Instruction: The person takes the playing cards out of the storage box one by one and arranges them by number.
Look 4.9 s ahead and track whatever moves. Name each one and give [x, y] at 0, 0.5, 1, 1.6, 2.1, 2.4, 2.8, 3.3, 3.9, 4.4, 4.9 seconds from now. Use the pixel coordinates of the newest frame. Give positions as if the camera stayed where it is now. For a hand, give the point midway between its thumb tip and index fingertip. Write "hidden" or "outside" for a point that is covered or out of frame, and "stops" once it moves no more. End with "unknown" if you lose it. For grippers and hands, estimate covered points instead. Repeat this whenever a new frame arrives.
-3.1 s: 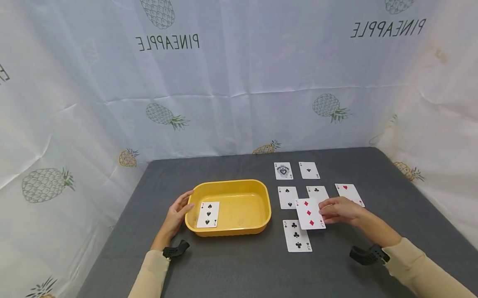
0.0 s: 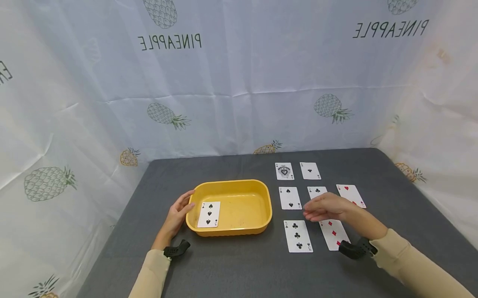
three of spades card: [209, 214] [209, 214] [209, 214] [209, 214] [209, 214] [206, 213] [206, 212] [204, 209] [207, 208] [213, 204] [225, 197]
right hand: [304, 213] [273, 208] [247, 209] [228, 215] [218, 217] [215, 216] [210, 214] [210, 215] [213, 213] [219, 210] [230, 203]

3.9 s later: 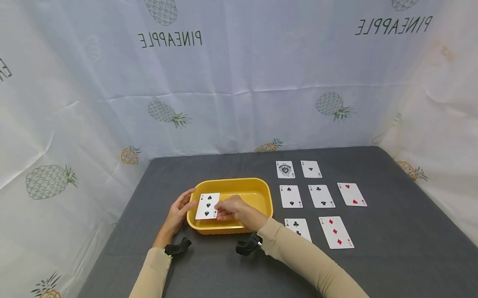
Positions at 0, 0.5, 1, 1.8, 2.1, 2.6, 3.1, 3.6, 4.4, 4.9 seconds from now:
three of spades card: [208, 206] [214, 202] [226, 195] [250, 183] [264, 181] [290, 177] [308, 184] [325, 194] [359, 216] [366, 221]
right hand: [214, 211] [220, 208] [231, 201] [258, 188] unknown

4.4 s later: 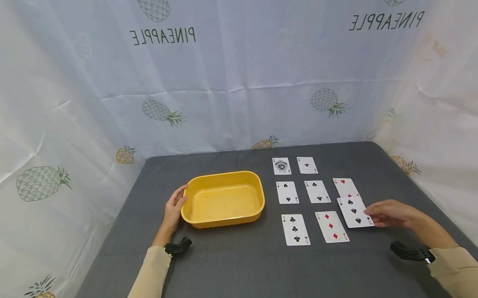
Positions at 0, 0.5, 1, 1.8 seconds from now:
three of spades card: [355, 211] [361, 216] [368, 221] [367, 221]

